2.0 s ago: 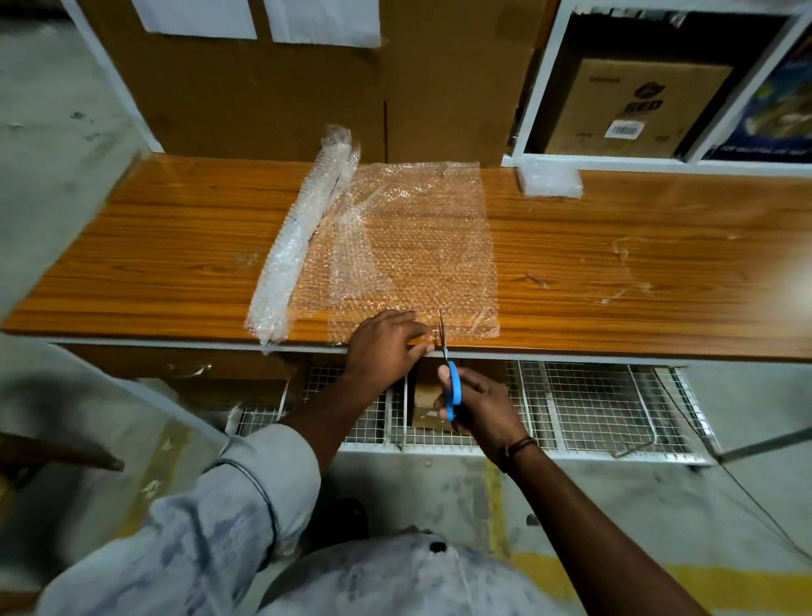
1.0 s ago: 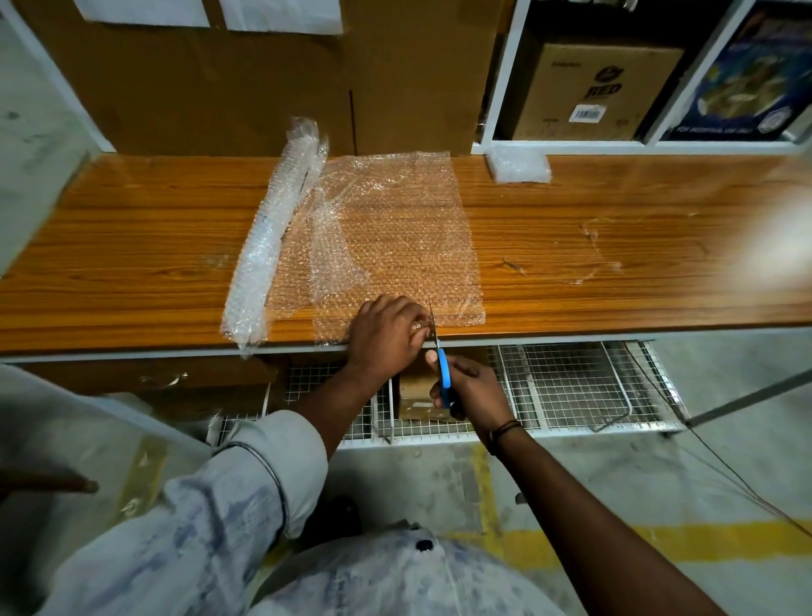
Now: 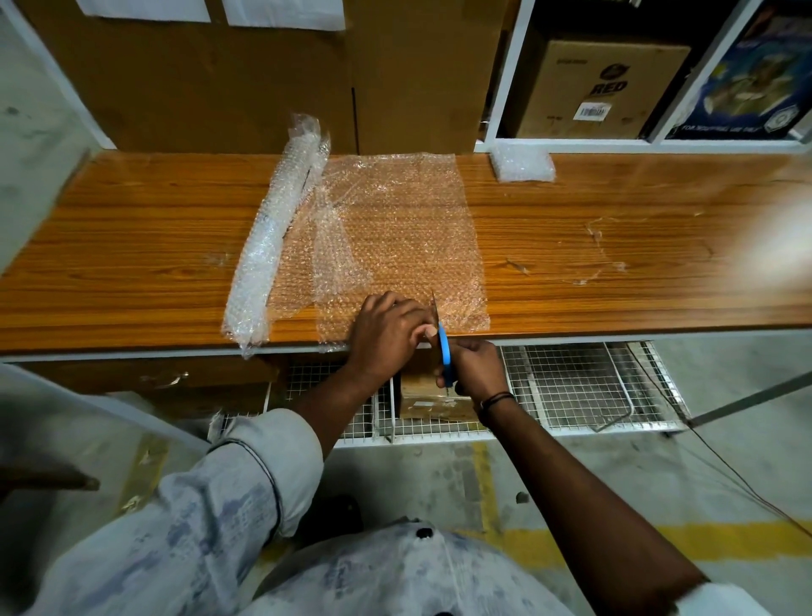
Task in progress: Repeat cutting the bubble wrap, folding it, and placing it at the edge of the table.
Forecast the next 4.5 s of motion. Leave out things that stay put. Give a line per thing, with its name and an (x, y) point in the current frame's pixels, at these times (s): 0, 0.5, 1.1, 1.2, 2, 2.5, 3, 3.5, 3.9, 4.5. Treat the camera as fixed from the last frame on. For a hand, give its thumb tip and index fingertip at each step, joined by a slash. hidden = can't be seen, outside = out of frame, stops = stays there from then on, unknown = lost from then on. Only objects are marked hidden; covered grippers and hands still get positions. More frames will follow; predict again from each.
blue-handled scissors: (443, 337) (441, 320) (436, 304) (437, 305) (434, 274) (433, 279) (426, 269) (426, 258) (430, 249) (428, 229)
left hand: (422, 329)/(426, 318) (409, 326)/(416, 310) (417, 317)/(416, 311) (417, 319)/(417, 315) (423, 321)/(421, 319) (406, 262)/(409, 250) (409, 253)/(409, 247) (400, 260)/(408, 245) (403, 248)/(407, 245) (408, 246)/(408, 247)
right hand: (433, 338)/(433, 357) (433, 314)/(432, 336) (428, 300)/(434, 321) (427, 303)/(436, 321) (411, 263)/(425, 281) (413, 278)/(427, 294) (402, 252)/(416, 288) (403, 246)/(420, 277) (411, 243)/(421, 265) (404, 215)/(416, 247)

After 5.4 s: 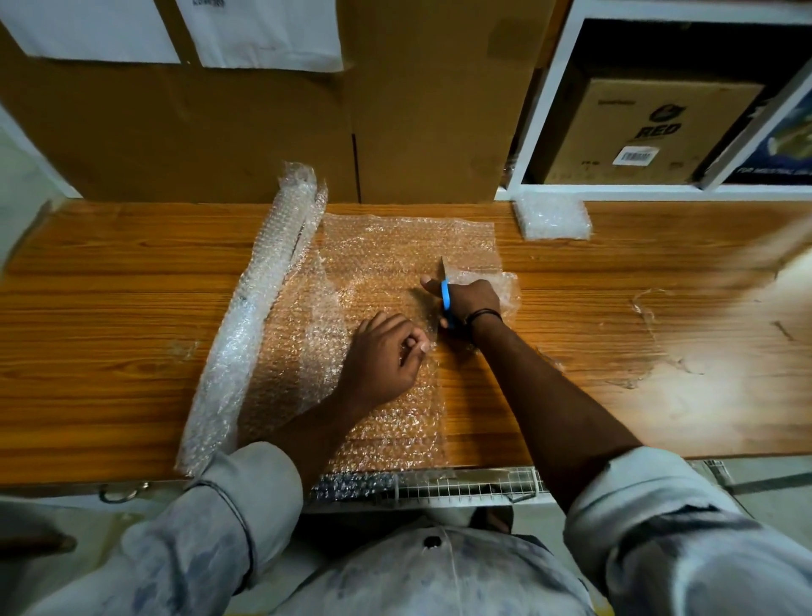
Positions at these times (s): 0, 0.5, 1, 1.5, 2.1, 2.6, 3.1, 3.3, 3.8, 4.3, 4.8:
blue-handled scissors: (445, 292) (456, 283) (458, 265) (453, 263) (439, 267) (447, 257) (445, 255) (443, 254) (445, 244) (446, 212) (455, 241)
large bubble wrap sheet: (387, 330) (389, 323) (393, 310) (390, 306) (389, 305) (389, 306) (388, 306) (389, 305) (389, 305) (389, 304) (380, 313)
left hand: (420, 345)/(418, 347) (420, 266)/(424, 257) (427, 270)/(427, 264) (431, 263)/(427, 265) (431, 265)/(428, 266) (431, 266)/(428, 265) (430, 269)/(428, 267) (434, 267)/(428, 266) (424, 266)/(424, 261) (431, 261)/(428, 263) (407, 254)/(402, 251)
right hand: (420, 280)/(442, 303) (432, 281)/(447, 307) (436, 283)/(445, 301) (429, 278)/(439, 307) (445, 295)/(447, 294) (446, 273)/(455, 288) (453, 279)/(458, 284) (456, 281)/(459, 283) (452, 266)/(455, 275) (440, 228)/(458, 246) (450, 266)/(461, 270)

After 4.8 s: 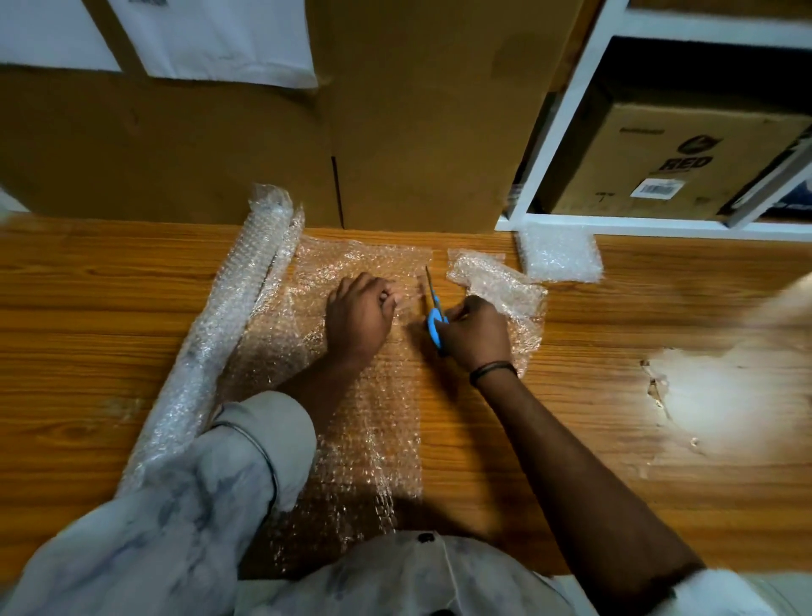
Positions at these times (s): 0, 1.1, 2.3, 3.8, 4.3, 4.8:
blue-handled scissors: (436, 315) (580, 385) stops
narrow bubble wrap strip: (505, 298) (495, 322) (485, 344) (490, 345) (490, 344) (498, 352)
left hand: (390, 296)/(385, 291) (486, 379)/(472, 377) (478, 429)/(471, 393) (474, 387)/(457, 337) (487, 414)/(483, 381) (476, 370)/(477, 352)
right hand: (436, 319)/(449, 325) (544, 394)/(529, 350) (506, 393)/(511, 370) (515, 337)/(528, 308) (493, 385)/(492, 352) (516, 396)/(503, 366)

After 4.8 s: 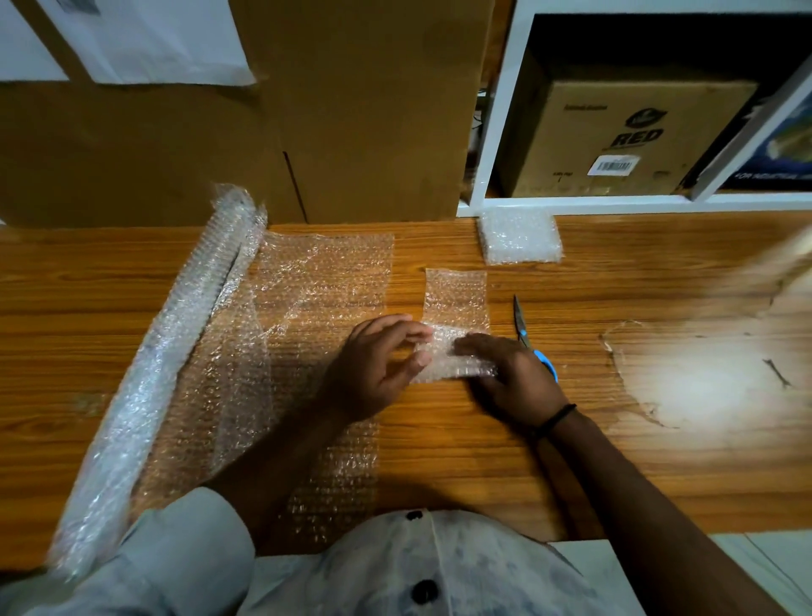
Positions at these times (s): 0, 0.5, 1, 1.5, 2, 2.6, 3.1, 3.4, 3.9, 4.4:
narrow bubble wrap strip: (454, 333) (460, 303) (463, 302) (462, 301) (454, 312) (458, 296) (508, 238) (533, 216) (527, 225) (515, 226)
left hand: (422, 348)/(427, 332) (427, 329)/(408, 273) (426, 322)/(415, 278) (436, 336)/(441, 323) (428, 307)/(400, 286) (431, 294)/(400, 250) (482, 234)/(462, 204) (512, 203)/(498, 178) (506, 200)/(489, 185) (505, 215)/(502, 204)
right hand: (470, 374)/(457, 346) (475, 298)/(485, 312) (446, 339)/(455, 314) (449, 338)/(460, 311) (477, 309)/(494, 287) (478, 294)/(501, 271) (536, 245)/(564, 205) (558, 217)/(580, 181) (561, 210)/(570, 185) (527, 227)/(530, 208)

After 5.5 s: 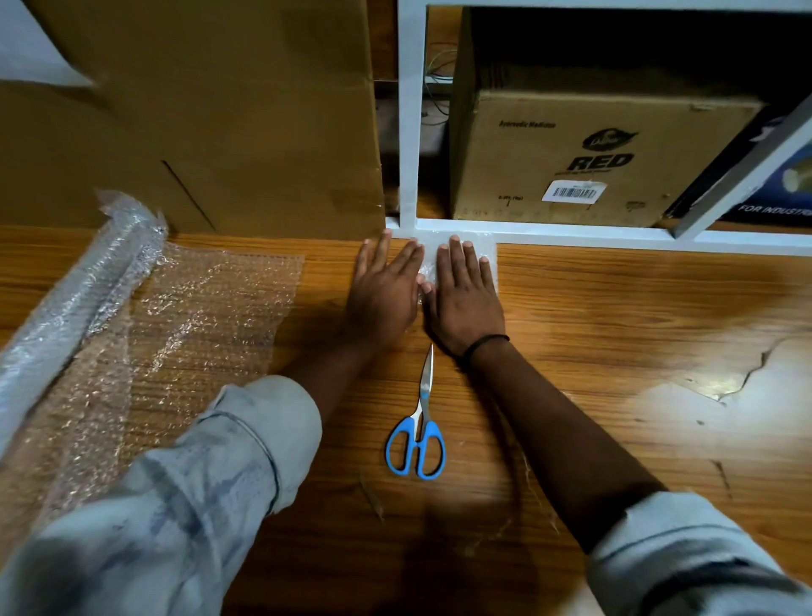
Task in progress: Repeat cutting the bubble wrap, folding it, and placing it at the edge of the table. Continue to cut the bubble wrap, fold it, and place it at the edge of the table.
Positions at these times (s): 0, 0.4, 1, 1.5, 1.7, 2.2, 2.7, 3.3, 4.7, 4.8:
blue-handled scissors: (420, 422) (420, 422) (420, 422) (420, 422) (420, 422) (420, 422) (420, 422) (367, 450) outside outside
large bubble wrap sheet: (180, 366) (180, 366) (180, 366) (180, 366) (189, 401) (221, 410) (235, 406) (247, 404) (206, 434) (207, 433)
left hand: (420, 277)/(418, 249) (419, 280)/(416, 246) (333, 346)/(322, 318) (168, 448)/(173, 418) (107, 501)/(128, 446) (63, 516)/(73, 462) (122, 539)/(137, 468) (151, 527)/(158, 457) outside outside
right hand: (429, 281)/(446, 246) (428, 284)/(446, 248) (340, 365)/(357, 312) (187, 450)/(223, 391) (103, 504)/(148, 437) (139, 509)/(189, 440) (216, 468)/(262, 413) (309, 509)/(334, 503) outside outside

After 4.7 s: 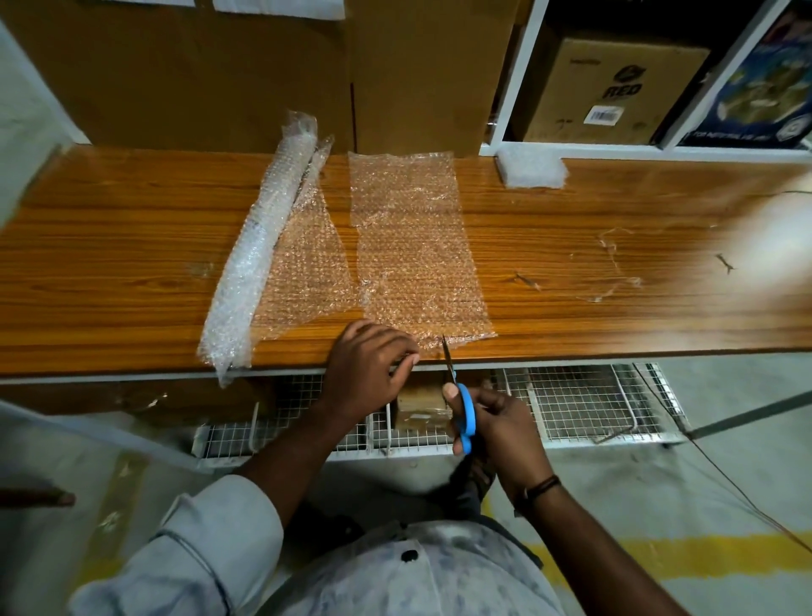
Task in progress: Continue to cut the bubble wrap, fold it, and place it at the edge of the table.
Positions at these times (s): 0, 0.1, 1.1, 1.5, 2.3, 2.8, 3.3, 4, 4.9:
blue-handled scissors: (461, 395) (459, 398) (457, 415) (456, 401) (447, 383) (442, 367) (435, 351) (427, 326) (419, 307)
left hand: (414, 355)/(415, 347) (418, 354)/(416, 343) (425, 353)/(423, 346) (424, 354)/(423, 345) (421, 353)/(425, 345) (418, 350)/(425, 343) (404, 355)/(410, 343) (402, 348)/(406, 342) (393, 339)/(394, 338)
right hand: (446, 391)/(444, 403) (447, 391)/(443, 413) (445, 413)/(439, 423) (445, 396)/(440, 404) (431, 378)/(435, 391) (428, 366)/(428, 377) (427, 347)/(426, 367) (414, 317)/(421, 346) (414, 308)/(418, 327)

